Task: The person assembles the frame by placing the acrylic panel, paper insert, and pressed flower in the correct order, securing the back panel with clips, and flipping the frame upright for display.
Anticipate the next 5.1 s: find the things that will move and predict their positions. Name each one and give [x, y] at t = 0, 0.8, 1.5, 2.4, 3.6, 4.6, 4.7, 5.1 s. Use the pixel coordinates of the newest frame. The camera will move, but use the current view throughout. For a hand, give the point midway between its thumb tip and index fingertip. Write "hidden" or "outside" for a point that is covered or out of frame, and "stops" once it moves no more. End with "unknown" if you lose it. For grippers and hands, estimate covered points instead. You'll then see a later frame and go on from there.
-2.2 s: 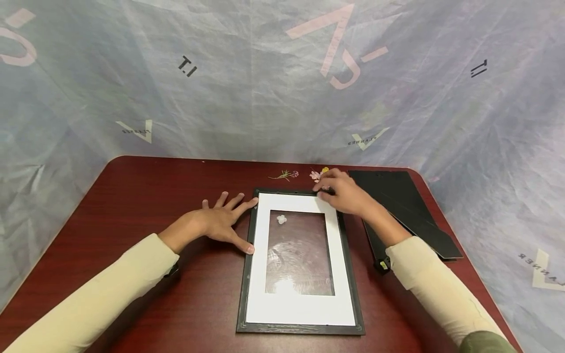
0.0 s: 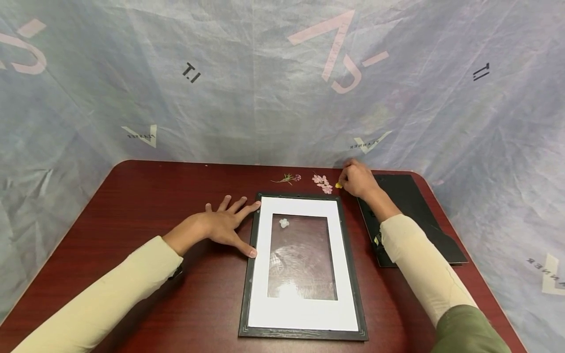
small yellow pressed flower: [338, 185] [340, 187] [338, 191] [314, 208] [295, 224] stops
right hand: [343, 183] [345, 186] [342, 189] [318, 207] [299, 222] [313, 206] [317, 200] [330, 175]

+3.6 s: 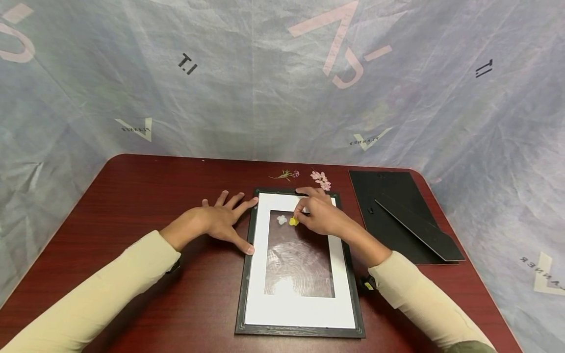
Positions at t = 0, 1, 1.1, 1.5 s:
right hand: [297, 220] [311, 203] [316, 198] [329, 172]

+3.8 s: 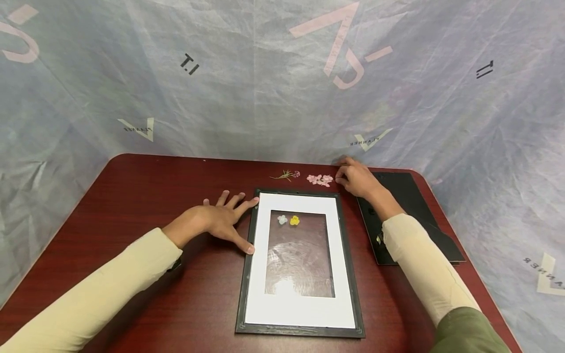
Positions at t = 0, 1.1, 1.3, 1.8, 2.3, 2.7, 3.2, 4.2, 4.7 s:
pink pressed flower cluster: [320, 179] [322, 179] [323, 182] [319, 193] [309, 210] [293, 229] [292, 235] stops
right hand: [339, 180] [340, 186] [341, 190] [339, 201] [328, 221] [317, 233] [315, 235] [303, 188] [287, 178]

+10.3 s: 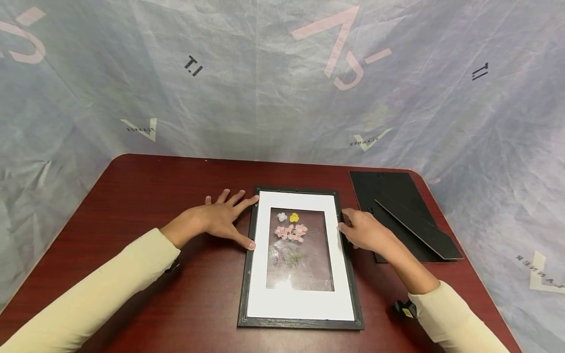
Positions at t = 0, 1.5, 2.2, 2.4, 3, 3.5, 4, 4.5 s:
black picture frame with white mat: [299, 250] [295, 239] stops
black back panel with stand: [399, 213] [397, 216] [397, 216] [396, 217] [398, 217] [397, 212] [387, 207] [347, 223]
right hand: [341, 218] [394, 201] [412, 200] [413, 202] [416, 195] [415, 189] [410, 186] [375, 196]

